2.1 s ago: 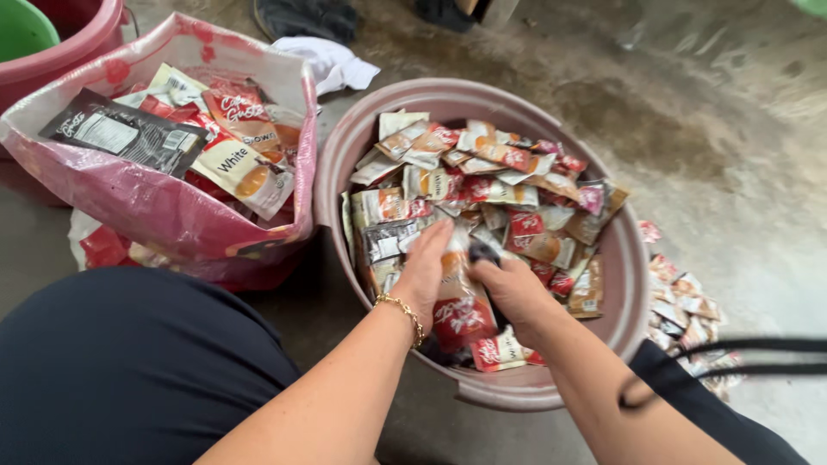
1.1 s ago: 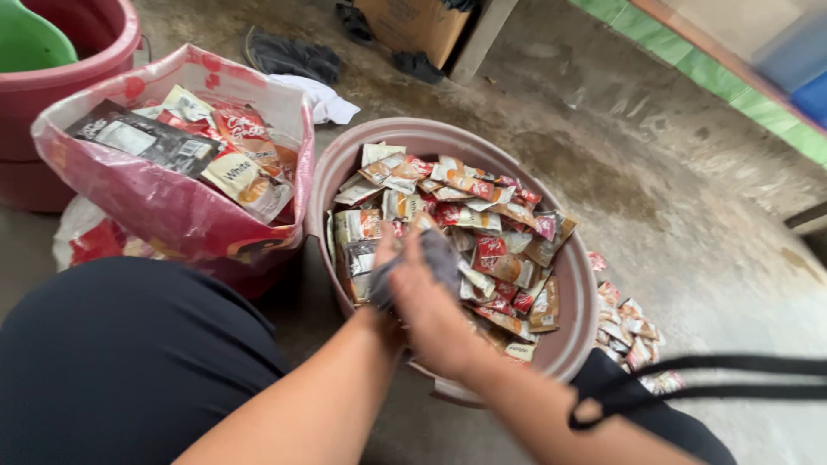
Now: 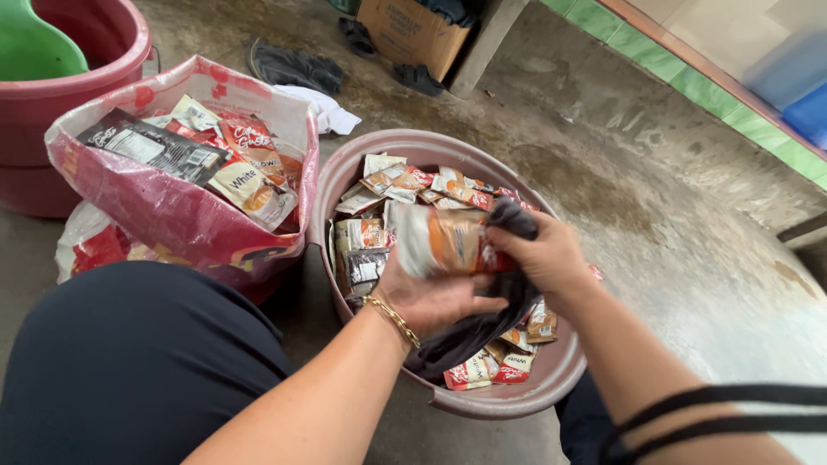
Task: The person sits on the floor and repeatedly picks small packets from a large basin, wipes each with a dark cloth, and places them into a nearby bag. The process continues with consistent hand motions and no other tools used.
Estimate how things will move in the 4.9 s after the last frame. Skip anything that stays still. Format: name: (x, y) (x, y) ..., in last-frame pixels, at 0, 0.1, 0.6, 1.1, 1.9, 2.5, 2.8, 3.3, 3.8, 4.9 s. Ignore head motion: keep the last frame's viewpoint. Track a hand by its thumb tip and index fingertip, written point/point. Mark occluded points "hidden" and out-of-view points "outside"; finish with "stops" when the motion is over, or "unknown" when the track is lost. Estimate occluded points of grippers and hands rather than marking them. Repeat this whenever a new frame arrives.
dark grey cloth: (481, 320) (475, 325) (479, 236) (392, 297) (373, 208) (419, 327) (420, 303) (420, 302) (418, 320) (463, 320)
orange and red coffee packet: (452, 242) (458, 270) (449, 291) (464, 331) (281, 132) (266, 149) stops
black coffee packet: (367, 269) (367, 269) (367, 269) (367, 269) (367, 269) (367, 269) hidden hidden hidden (468, 264)
left hand: (422, 218)/(475, 222) (432, 225)/(472, 224) (407, 229)/(469, 236) (471, 282)/(496, 280) (338, 243)/(349, 245) (368, 270)/(372, 274) (358, 270)/(362, 270) (356, 264)/(355, 262) (376, 260)/(386, 265) (484, 250)/(453, 206)
right hand: (495, 230)/(497, 222) (488, 234)/(494, 226) (458, 227)/(455, 232) (468, 245)/(464, 258) (405, 155)/(387, 166) (443, 286)/(435, 266) (352, 303)/(347, 285) (350, 302)/(341, 291) (411, 298)/(395, 278) (482, 233)/(439, 237)

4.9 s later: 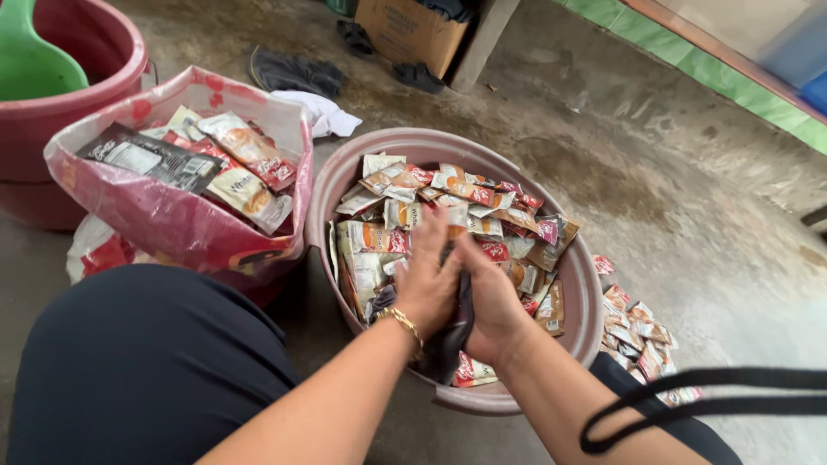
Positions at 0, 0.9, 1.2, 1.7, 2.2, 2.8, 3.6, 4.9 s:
dark grey cloth: (451, 323) (435, 305) (456, 358) (452, 309) (441, 337) (431, 328) (430, 332) (453, 321)
black coffee packet: (455, 265) (418, 252) (437, 251) (466, 249) (434, 241) (414, 223) (416, 227) (467, 244)
left hand: (472, 250)/(439, 207) (417, 206)/(433, 211) (447, 244)/(477, 247) (447, 265)/(409, 244) (394, 220)/(376, 212) (410, 228)/(413, 212) (411, 230)/(415, 216) (444, 257)/(450, 229)
right hand: (466, 233)/(424, 238) (473, 240)/(459, 215) (464, 227)/(443, 241) (508, 226)/(491, 227) (475, 279)/(472, 267) (453, 273)/(450, 268) (454, 274)/(455, 267) (462, 238)/(468, 221)

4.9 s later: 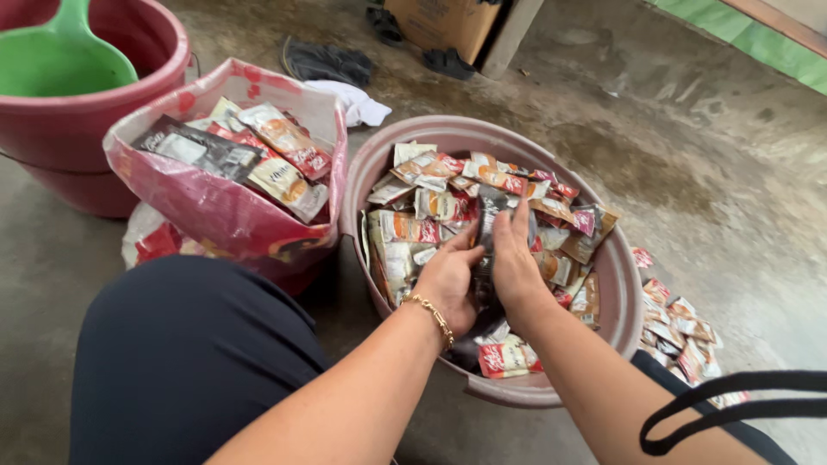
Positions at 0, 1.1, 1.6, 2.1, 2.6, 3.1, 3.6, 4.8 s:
dark grey cloth: (483, 304) (483, 298) (447, 288) (453, 320) (510, 225) (494, 336) (481, 327) (458, 296)
black coffee packet: (498, 226) (267, 138) stops
cream and red coffee packet: (397, 261) (397, 261) (397, 261) (414, 263) (466, 292) (477, 303) (481, 247) (414, 228)
left hand: (473, 240)/(479, 212) (399, 250)/(397, 251) (383, 257)/(389, 257) (404, 242)/(396, 241) (461, 229)/(492, 241) (481, 233)/(521, 252) (461, 218)/(425, 199) (390, 205)/(399, 198)
right hand: (493, 219)/(498, 204) (530, 251)/(564, 245) (378, 281)/(375, 279) (427, 255)/(430, 262) (480, 228)/(495, 197) (500, 216)/(500, 209) (509, 268)/(498, 262) (467, 289)/(474, 246)

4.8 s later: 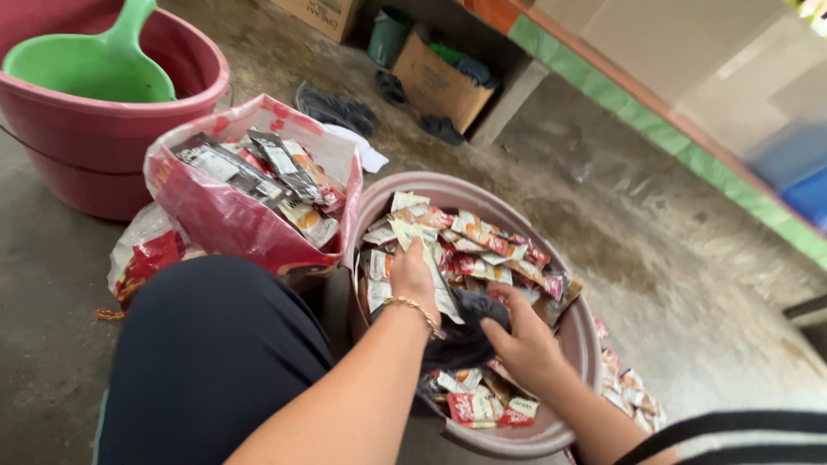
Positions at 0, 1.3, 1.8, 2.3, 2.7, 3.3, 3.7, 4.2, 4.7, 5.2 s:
dark grey cloth: (465, 333) (440, 342) stops
pink woven plastic bag: (252, 200) (307, 208) (299, 217) (307, 225) (308, 231) (305, 279) (314, 288) (309, 306) (294, 236) (305, 302)
cream and red coffee packet: (426, 265) (393, 210) hidden hidden hidden hidden hidden hidden hidden hidden
left hand: (413, 241)/(419, 236) (289, 181)/(259, 187) (279, 190)/(199, 202) (271, 224)/(213, 222) (233, 272)/(228, 248) (225, 230)/(195, 211) (195, 215)/(193, 216) (140, 192)/(136, 202) (106, 131)/(101, 139) (244, 219)/(213, 183)
right hand: (482, 326)/(490, 287) (425, 214)/(414, 194) (349, 222)/(323, 218) (327, 309)/(303, 296) (378, 238)/(401, 211) (379, 330)/(377, 310) (392, 260)/(386, 274) (398, 210)/(386, 220) (414, 182)/(412, 188) (374, 267)/(385, 289)

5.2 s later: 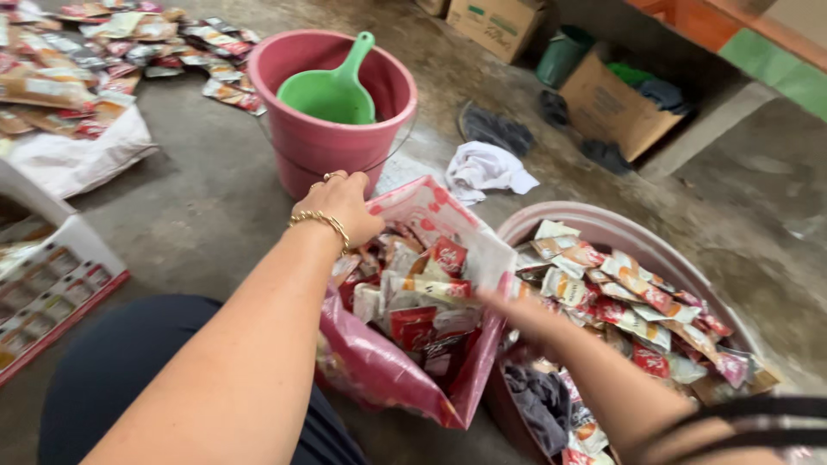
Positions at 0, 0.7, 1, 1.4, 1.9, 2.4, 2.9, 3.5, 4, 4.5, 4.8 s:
dark grey cloth: (539, 403) (539, 403) (539, 403) (539, 403) (539, 403) (539, 403) (539, 403) (539, 403) (545, 414) (537, 393) (571, 414)
pink woven plastic bag: (411, 310) (422, 325) (431, 311) (422, 212) (405, 229) (409, 227) (416, 226) (406, 204) stops
left hand: (376, 223)/(359, 186) (391, 227)/(360, 238) (373, 190)/(374, 192) (301, 55)/(302, 68) (330, 187)/(321, 186) (327, 181)/(317, 176) (453, 251)/(450, 242) (572, 368)/(571, 353) (527, 415)/(528, 400) (516, 409)/(507, 398) (608, 380)/(594, 378)
right hand: (483, 294)/(490, 319) (480, 356)/(474, 368) (498, 324)/(488, 333) (547, 198)/(535, 198) (442, 278)/(444, 256) (427, 328)/(421, 313) (508, 381)/(507, 360) (603, 448)/(596, 435) (552, 451)/(547, 443) (528, 440)/(528, 410) (564, 445)/(559, 426)

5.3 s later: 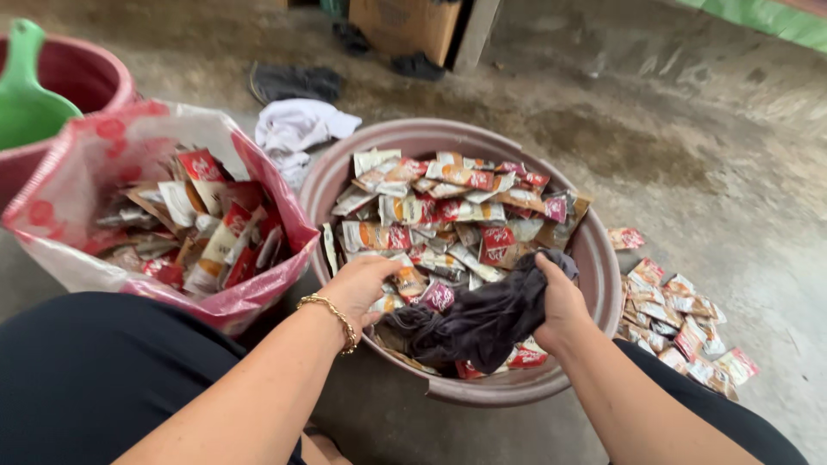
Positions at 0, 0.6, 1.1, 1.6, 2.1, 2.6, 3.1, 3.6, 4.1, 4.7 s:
dark grey cloth: (485, 318) (399, 283) (404, 270) (351, 258) (258, 213) (235, 198) (294, 228) (212, 247) (256, 258) (273, 266)
tan brown coffee packet: hidden hidden hidden (401, 263) (376, 227) (382, 221) (389, 215) (381, 216) (388, 231) (390, 234)
left hand: (396, 264)/(392, 265) (387, 273)/(385, 278) (387, 278)/(387, 282) (390, 231)/(404, 233) (338, 196)/(378, 189) (296, 195)/(373, 183) (381, 223)/(398, 189) (374, 204)/(371, 182) (384, 206)/(385, 195) (386, 210)/(386, 200)
right hand: (534, 258)/(518, 265) (425, 259)/(433, 255) (400, 322)/(418, 287) (415, 264)/(397, 284) (430, 244)/(426, 236) (340, 251)/(354, 214) (441, 158)/(414, 175) (383, 243)/(388, 240) (397, 260)/(401, 252) (400, 264)/(406, 259)

